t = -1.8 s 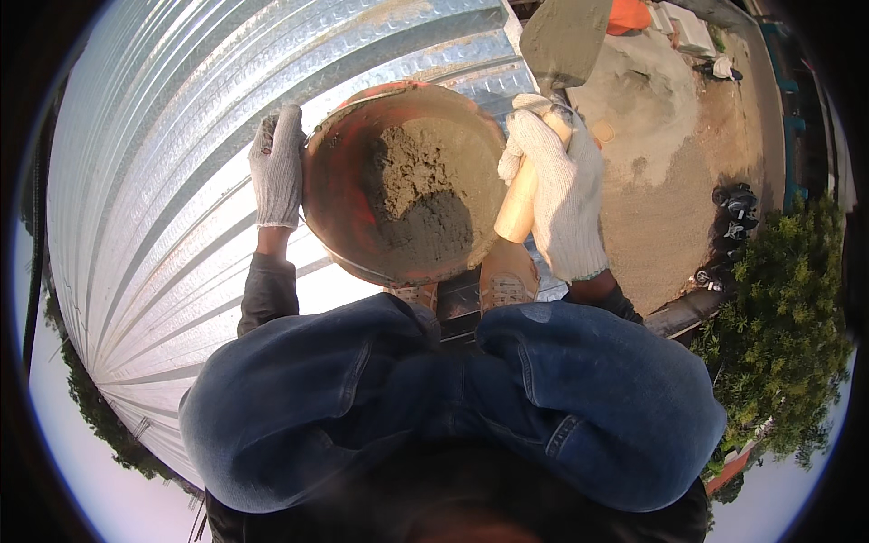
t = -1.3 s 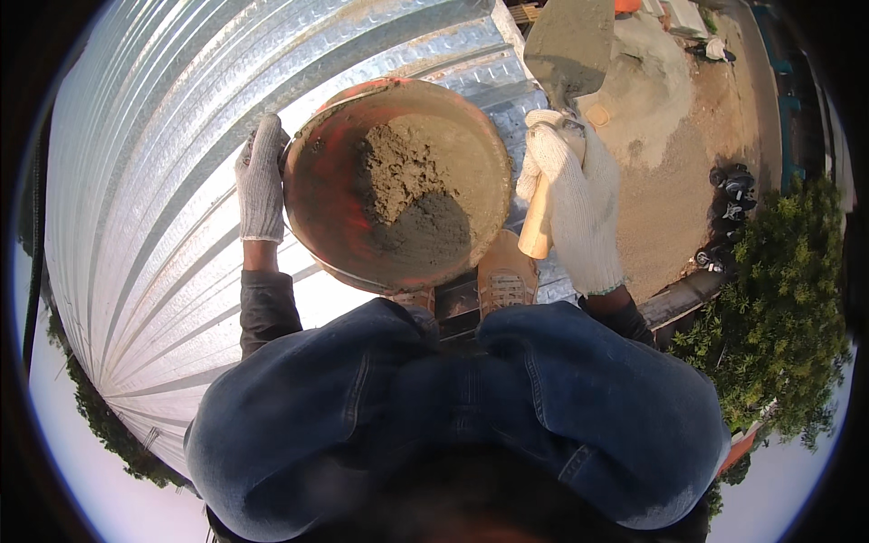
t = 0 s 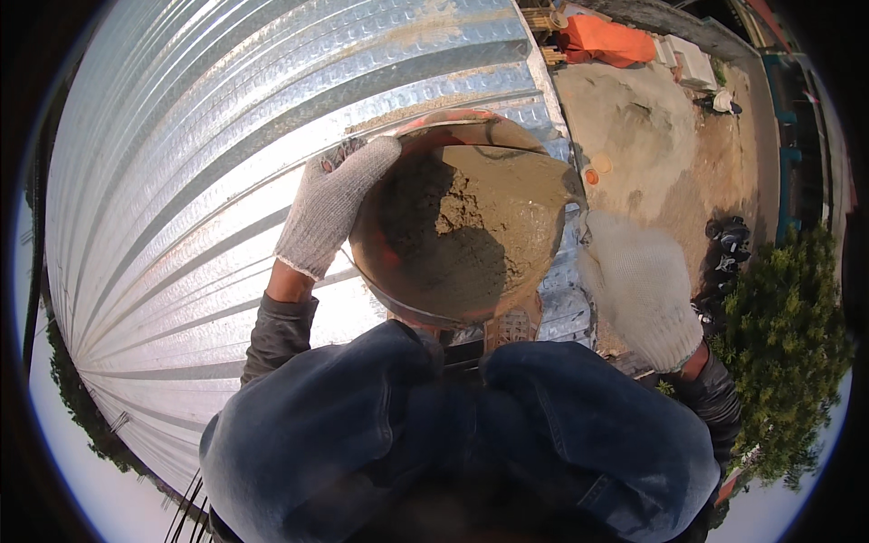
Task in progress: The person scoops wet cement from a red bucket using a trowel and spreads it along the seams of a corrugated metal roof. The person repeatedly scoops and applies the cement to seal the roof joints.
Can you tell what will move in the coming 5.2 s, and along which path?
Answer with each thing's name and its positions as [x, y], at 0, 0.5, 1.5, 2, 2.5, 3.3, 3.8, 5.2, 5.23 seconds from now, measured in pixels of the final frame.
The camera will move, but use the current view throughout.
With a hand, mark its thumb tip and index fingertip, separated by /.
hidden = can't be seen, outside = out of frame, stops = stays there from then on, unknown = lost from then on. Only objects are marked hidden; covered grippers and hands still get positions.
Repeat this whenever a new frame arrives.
red bucket of cement: [459, 220] [487, 230] [450, 189] [447, 208] [441, 217] [458, 219] [444, 210] [456, 213] [455, 213]
wooden-handled trowel: [532, 182] [511, 233] [481, 209] [461, 244] [455, 241] [473, 262] [472, 223] [494, 243] [493, 240]
left hand: [389, 145]/[401, 154] [467, 163]/[445, 179] [406, 140]/[391, 161] [394, 147]/[377, 178] [399, 165]/[377, 197] [416, 167]/[398, 194] [375, 157]/[367, 170] [413, 159]/[397, 172] [411, 159]/[397, 173]
right hand: [591, 257]/[599, 241] [544, 284]/[554, 271] [520, 251]/[528, 226] [495, 312]/[501, 288] [493, 292]/[506, 274] [516, 324]/[518, 307] [527, 279]/[525, 247] [556, 276]/[567, 254] [555, 277]/[566, 255]

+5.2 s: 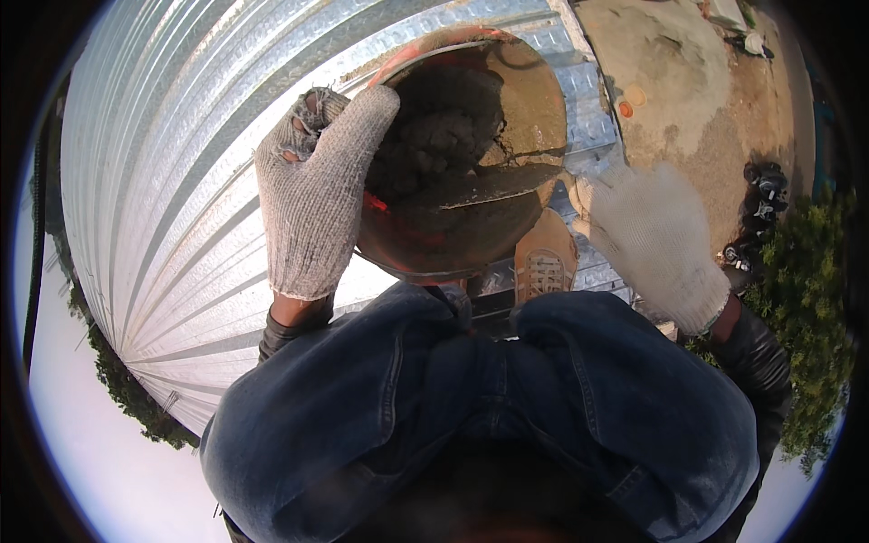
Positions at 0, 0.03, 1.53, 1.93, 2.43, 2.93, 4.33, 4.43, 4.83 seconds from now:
red bucket of cement: [458, 156] [456, 156] [399, 155] [407, 153] [431, 152] [424, 154] [484, 151] [491, 150] [517, 166]
wooden-handled trowel: [516, 183] [515, 181] [628, 155] [611, 107] [611, 136] [642, 149] [623, 156] [627, 158] [577, 182]
left hand: [393, 98]/[380, 116] [392, 98]/[380, 117] [271, 137]/[285, 136] [274, 129]/[288, 136] [302, 110]/[309, 130] [312, 94]/[307, 121] [427, 65]/[391, 94] [434, 63]/[398, 96] [502, 90]/[458, 117]
right hand: [590, 222]/[602, 196] [589, 224]/[602, 197] [647, 227]/[658, 234] [606, 180]/[615, 175] [603, 218]/[611, 206] [650, 238]/[660, 232] [615, 224]/[624, 220] [620, 238]/[628, 234] [610, 267]/[618, 241]

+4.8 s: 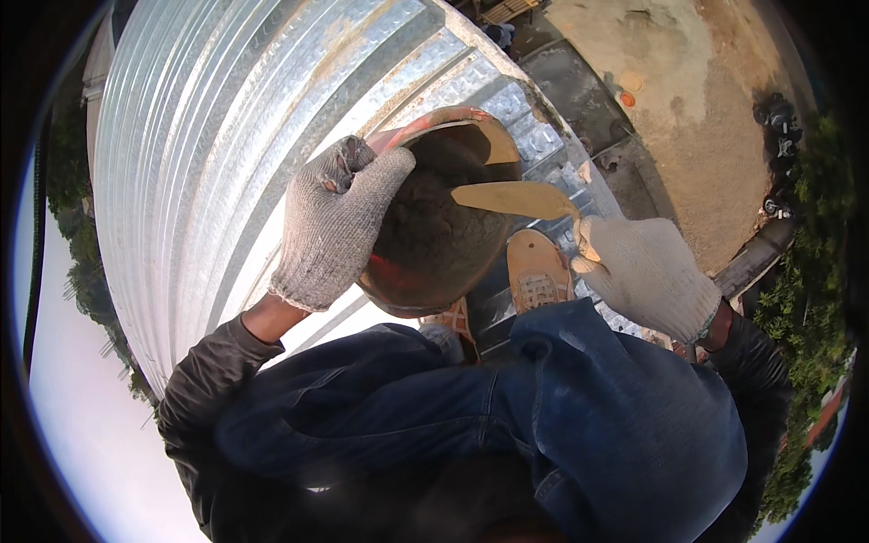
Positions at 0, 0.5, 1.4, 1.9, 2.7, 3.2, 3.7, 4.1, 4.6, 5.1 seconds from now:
red bucket of cement: [439, 212] [432, 206] [420, 193] [419, 195] [405, 198] stops
wooden-handled trowel: [532, 201] [464, 254] [586, 137] [585, 176] [575, 149] [581, 156] [582, 116] [602, 147] [583, 138] [597, 151]
left hand: [401, 157]/[383, 189] [390, 148]/[374, 183] [327, 139]/[330, 157] [332, 130]/[327, 155] [316, 142]/[302, 169] [321, 141]/[314, 163] [321, 145]/[314, 166] [316, 145]/[306, 165] stops
right hand: [586, 271]/[591, 243] [529, 307]/[544, 284] [597, 215]/[606, 199] [596, 255]/[605, 243] [592, 226]/[594, 210] [626, 218]/[629, 205] [600, 186]/[609, 164] [615, 230]/[623, 223] [599, 208]/[604, 192] [626, 229]/[632, 217]

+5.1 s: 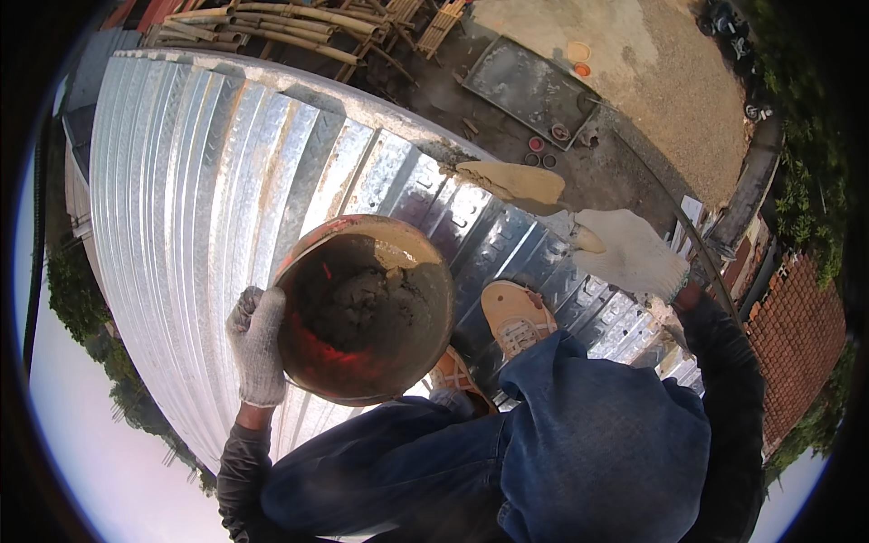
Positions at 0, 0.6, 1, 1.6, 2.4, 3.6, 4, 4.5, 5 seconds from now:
red bucket of cement: [365, 310] [364, 311] [364, 310] [363, 310] [362, 309] [377, 326] [370, 318] [371, 316] [380, 332]
wooden-handled trowel: [527, 186] [506, 162] [481, 151] [479, 181] [571, 249] [445, 310] [416, 311] [427, 278] [427, 329]
left hand: [275, 291]/[273, 312] [271, 294]/[274, 311] [274, 292]/[276, 311] [273, 291]/[272, 312] [274, 286]/[275, 307] [330, 288]/[331, 311] [310, 285]/[315, 306] [306, 282]/[311, 308] [336, 297]/[339, 320]
right hand: [581, 254]/[587, 236] [561, 233]/[563, 207] [535, 212]/[539, 189] [517, 240]/[516, 223] [597, 301]/[602, 290] [516, 327]/[502, 302] [500, 313]/[467, 298] [518, 307]/[478, 280] [498, 357]/[489, 328]

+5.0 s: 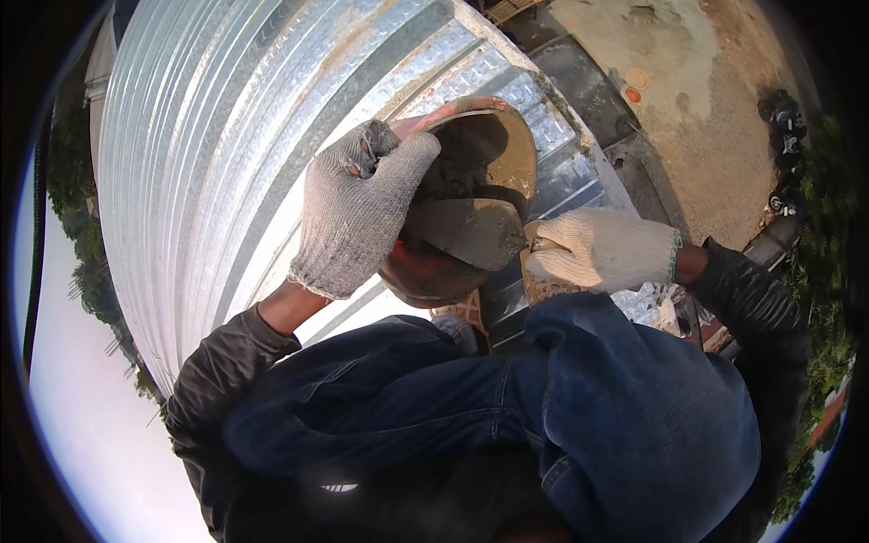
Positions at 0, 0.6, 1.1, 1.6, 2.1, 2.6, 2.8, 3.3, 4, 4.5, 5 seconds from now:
red bucket of cement: [459, 201] [453, 195] [446, 194] [444, 197] [450, 195] [452, 186] [446, 186] [425, 186] stops
wooden-handled trowel: [482, 232] [509, 221] [484, 199] [531, 203] [513, 214] [494, 247] [491, 245] [582, 132] [560, 115] [594, 153] [569, 71]
left hand: [431, 142]/[411, 176] [412, 140]/[397, 173] [393, 137]/[383, 169] [388, 148]/[375, 185] [402, 146]/[394, 172] [394, 134]/[389, 160] [378, 130]/[373, 160] [322, 137]/[332, 146] [328, 122]/[333, 136] [333, 117]/[335, 135] [326, 126]/[334, 134]
right hand: [551, 281]/[545, 251] [573, 265]/[579, 242] [553, 234]/[544, 200] [595, 244]/[608, 223] [573, 256]/[584, 234] [563, 293]/[571, 265] [569, 299]/[571, 261] [627, 212]/[641, 203] [576, 200]/[586, 166] [611, 239]/[615, 221] [596, 134]/[596, 104]

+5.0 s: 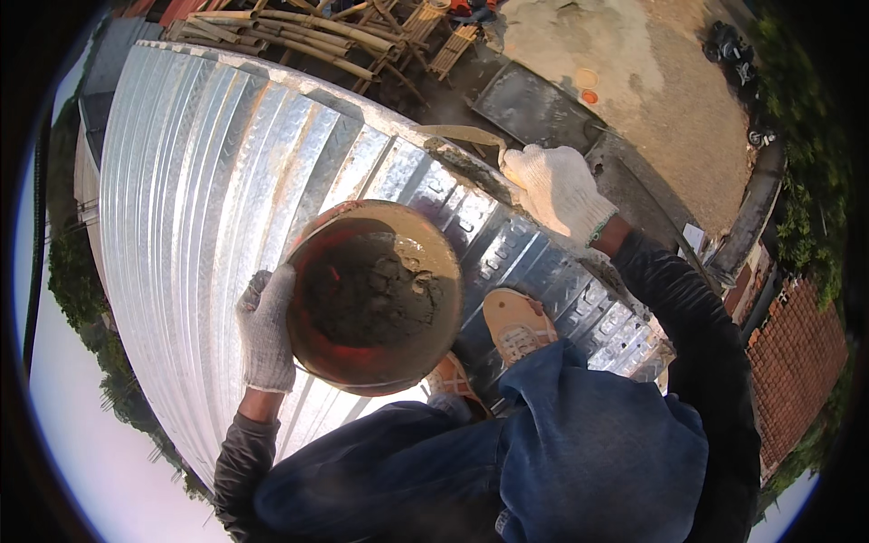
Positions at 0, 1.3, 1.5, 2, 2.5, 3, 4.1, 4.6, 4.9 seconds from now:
wooden-handled trowel: [474, 137] [521, 223] [500, 213] [488, 168] [518, 211] [517, 200] [495, 199] [554, 251] [517, 241]
left hand: [278, 275]/[288, 277] [278, 267]/[283, 283] [280, 267]/[285, 282] [273, 279]/[280, 285] [271, 272]/[276, 287] [269, 265]/[275, 279] [274, 259]/[278, 270] [274, 257]/[279, 268] [277, 265]/[282, 279]
right hand: [520, 188]/[510, 159] [546, 295]/[549, 282] [506, 287]/[518, 281] [523, 242]/[523, 210] [565, 280]/[562, 257] [567, 279]/[568, 257] [545, 255]/[543, 234] [583, 324]/[584, 300] [551, 318]/[551, 296]

